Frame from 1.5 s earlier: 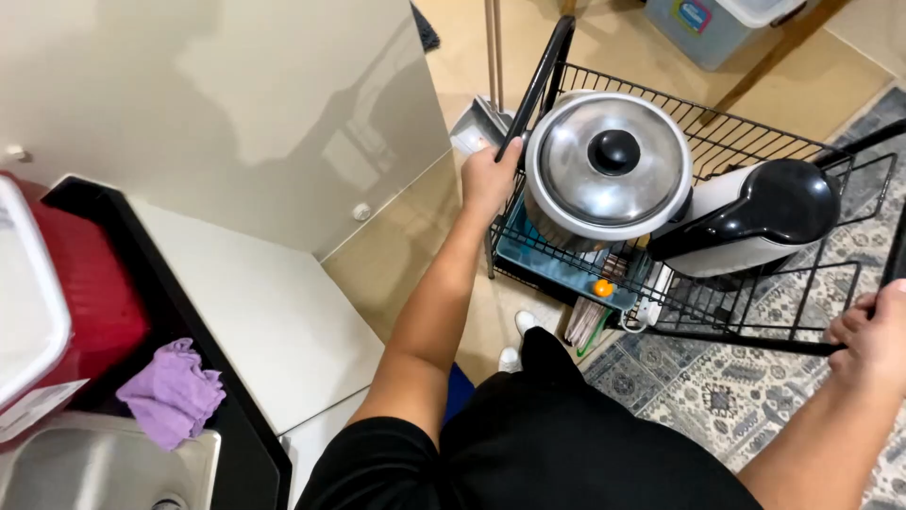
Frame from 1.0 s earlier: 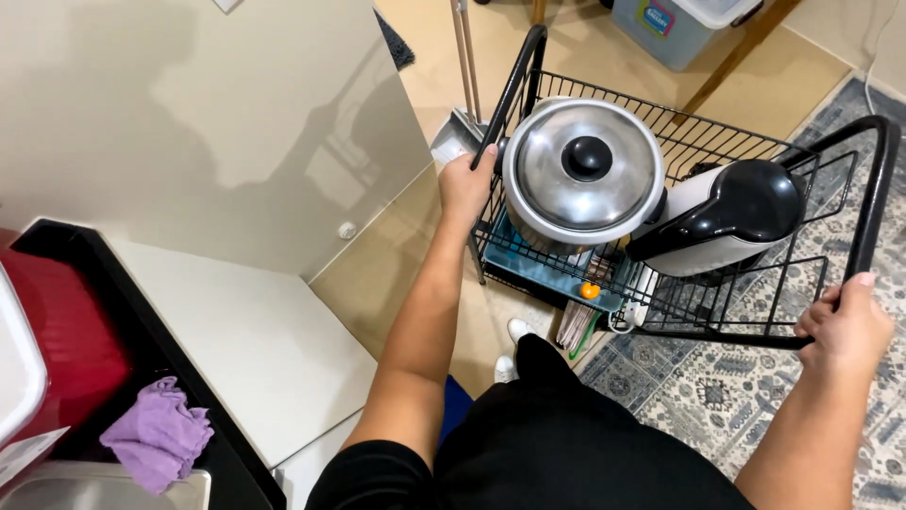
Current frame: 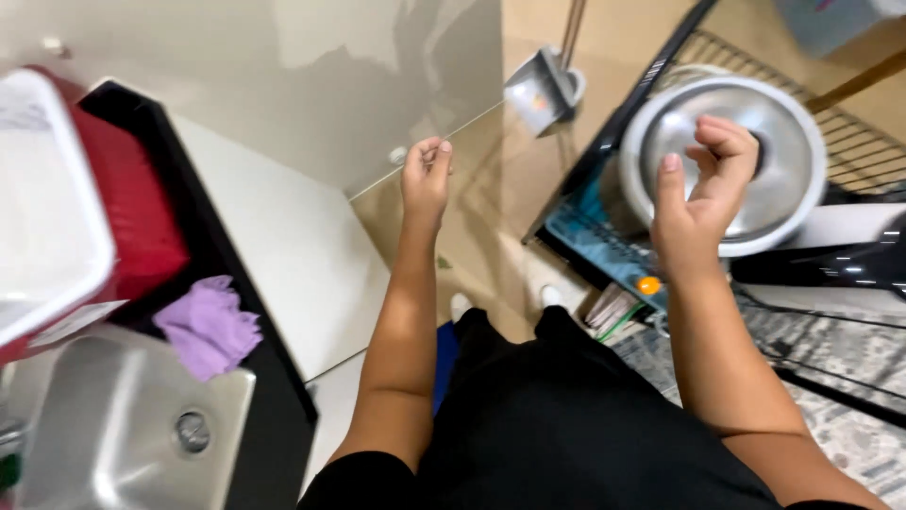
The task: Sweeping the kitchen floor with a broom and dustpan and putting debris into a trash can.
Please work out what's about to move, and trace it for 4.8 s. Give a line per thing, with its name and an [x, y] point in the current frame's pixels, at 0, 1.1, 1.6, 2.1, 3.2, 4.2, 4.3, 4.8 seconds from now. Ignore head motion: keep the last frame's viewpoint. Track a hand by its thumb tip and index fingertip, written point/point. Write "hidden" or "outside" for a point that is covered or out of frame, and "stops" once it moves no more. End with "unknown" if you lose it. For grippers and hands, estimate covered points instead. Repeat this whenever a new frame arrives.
broom with blue-gray bristles: [569, 40] [569, 40] outside outside [360, 207] [354, 219] [349, 214] [308, 207]
long-handled white dustpan: [542, 91] [542, 91] [487, 37] outside [379, 225] [377, 237] [370, 237] [360, 238]
left hand: [444, 149]/[442, 142] [460, 119]/[463, 119] [470, 135]/[470, 137] [452, 139]/[459, 144] [440, 241]/[460, 253] [436, 229]/[450, 242] [437, 230]/[451, 241] [425, 228]/[444, 241]
right hand: [671, 160]/[707, 128] [516, 73]/[546, 73] unknown

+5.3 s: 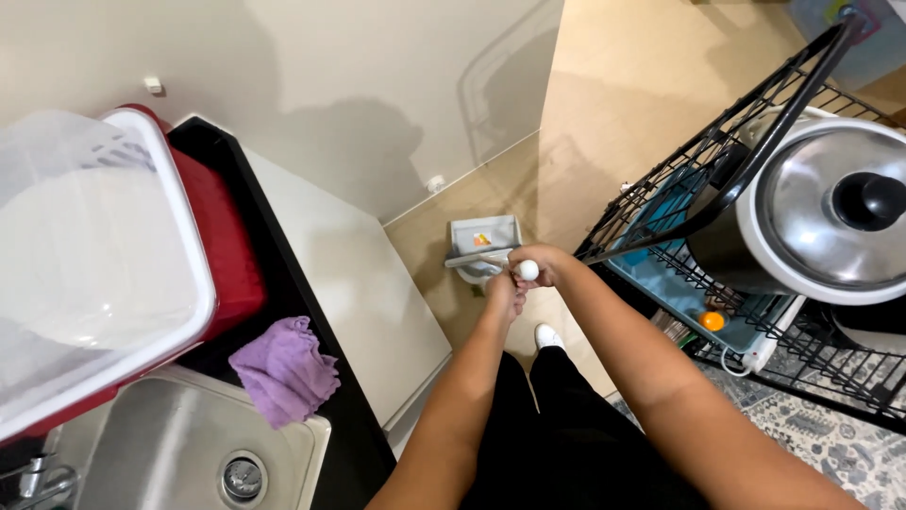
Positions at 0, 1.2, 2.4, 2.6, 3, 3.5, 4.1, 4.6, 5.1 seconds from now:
broom with blue-gray bristles: [503, 261] [538, 228] [560, 186] [549, 181] [528, 206] [512, 235] [516, 249] [554, 322] [553, 321]
long-handled white dustpan: [484, 246] [507, 265] [471, 286] [487, 291] [489, 289] [502, 309] [501, 338] [507, 353] [501, 367]
green leaf scrap: [486, 285] [486, 285] [486, 285] [486, 285] [486, 285] [486, 285] [486, 285] [491, 316] [496, 349]
left hand: [506, 261]/[514, 278] [470, 279]/[482, 286] [486, 319]/[490, 323] [502, 338]/[508, 343] [523, 337]/[534, 345] [525, 344]/[537, 350] [531, 366]/[537, 369] [518, 362]/[534, 370] [529, 391]/[540, 395]
right hand: [510, 267]/[512, 269] [541, 234]/[544, 234] [560, 212]/[561, 216] [550, 201]/[551, 202] [539, 262]/[539, 266] [562, 274]/[559, 270] [565, 285]/[560, 271] [619, 358]/[610, 338] [619, 314]/[617, 318]

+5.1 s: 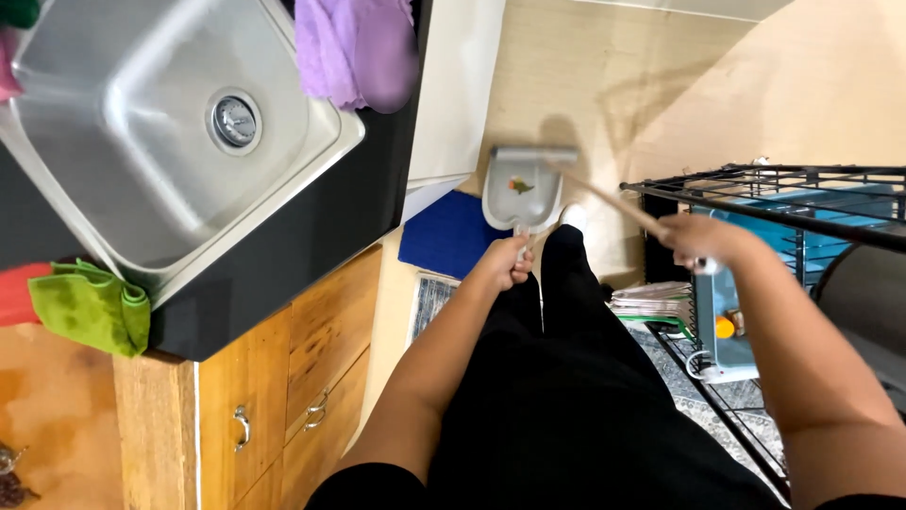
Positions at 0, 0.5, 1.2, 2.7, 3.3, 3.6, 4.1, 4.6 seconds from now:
broom with blue-gray bristles: [602, 195] [594, 55] [597, 105] [579, 188] [597, 143] [543, 177] [591, 246] [587, 207]
long-handled white dustpan: [521, 194] [533, 175] [545, 162] [519, 167] [511, 218] [503, 233] [512, 236] [545, 205]
green leaf scrap: [521, 186] [534, 165] [547, 151] hidden [511, 209] [502, 226] [509, 226] [545, 198]
left hand: [525, 232]/[530, 242] [544, 214]/[546, 224] [560, 193]/[561, 206] [542, 181]/[545, 192] [504, 258]/[514, 267] [513, 261]/[521, 268] [525, 276]/[531, 284] [585, 239]/[594, 254]
right hand: [664, 236]/[654, 240] [611, 125]/[610, 117] [608, 189]/[616, 160] [639, 254]/[627, 227] [625, 206]/[636, 180] [575, 237]/[575, 214] [664, 290]/[654, 274] [613, 262]/[616, 246]

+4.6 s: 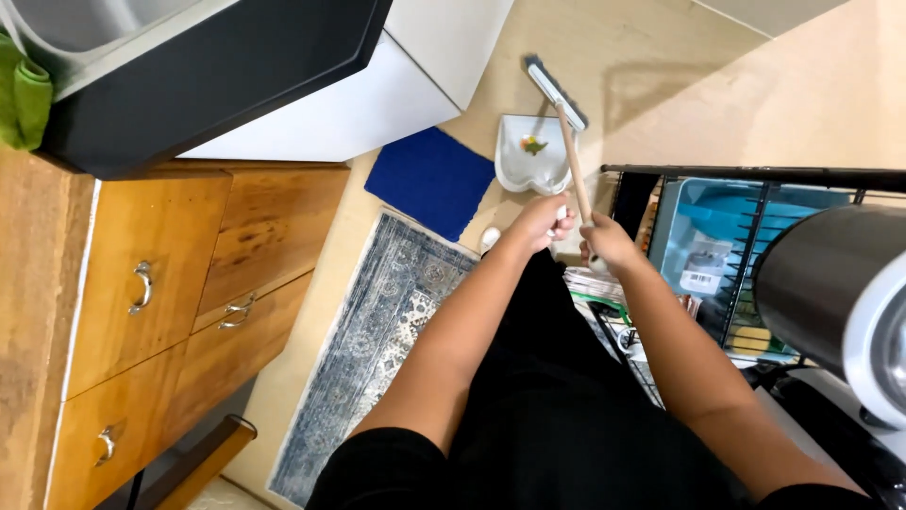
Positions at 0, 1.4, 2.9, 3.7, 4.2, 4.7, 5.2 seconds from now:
broom with blue-gray bristles: [573, 167] [431, 112] [512, 173] [502, 195] [511, 201] [506, 191] [510, 203]
long-handled white dustpan: [534, 154] [550, 170] stops
blue cloth floor mat: [430, 181] [430, 181] [430, 181] [457, 182] [462, 190] [460, 190] [458, 198]
left hand: [566, 188]/[570, 205] [431, 178]/[443, 183] [480, 211]/[484, 219] [492, 220]/[493, 222] [474, 228]/[463, 226] [476, 231]/[477, 235] [484, 234]/[464, 239]
right hand: [584, 228]/[590, 216] [442, 138]/[442, 140] [494, 171]/[517, 182] [492, 203]/[495, 204] [500, 208]/[500, 214] [492, 212]/[492, 212] [500, 220]/[500, 215]

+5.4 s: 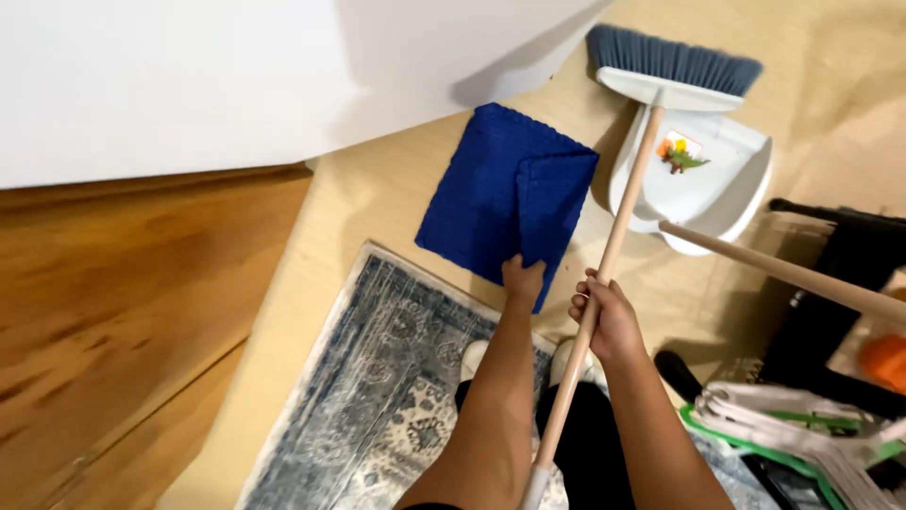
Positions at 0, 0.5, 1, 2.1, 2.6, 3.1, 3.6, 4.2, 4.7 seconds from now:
broom with blue-gray bristles: [616, 241] [719, 400] outside outside outside outside outside outside outside
blue cloth floor mat: [505, 198] [556, 274] [601, 207] [555, 342] [609, 280] [624, 248] [575, 233] [669, 187] [625, 110]
left hand: [544, 263]/[529, 263] [607, 352]/[585, 326] [715, 281]/[646, 195] [578, 294]/[558, 200] [720, 285]/[698, 151] [803, 260]/[794, 131] [854, 282]/outside [636, 91]/[591, 80] [810, 185]/[745, 113]
right hand: [592, 279]/[593, 270] [706, 506]/[728, 456] outside outside outside outside outside outside outside

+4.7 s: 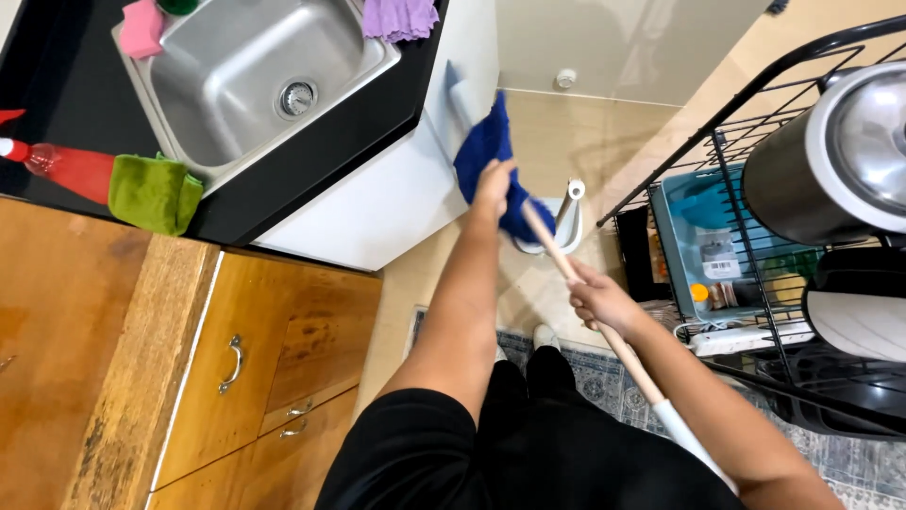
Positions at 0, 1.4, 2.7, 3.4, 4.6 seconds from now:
broom with blue-gray bristles: [563, 266] [559, 289] [497, 340] [471, 381] [396, 440]
blue cloth floor mat: [495, 170] [475, 207] [417, 408] [440, 440] [403, 430]
left hand: [516, 161]/[510, 158] [474, 171]/[463, 167] [421, 399]/[418, 393] [442, 459]/[437, 447] [417, 453]/[413, 443]
right hand: [572, 278]/[571, 251] [596, 346]/[590, 315] [498, 336]/[496, 345] [510, 392]/[508, 401] [426, 437]/[433, 436]

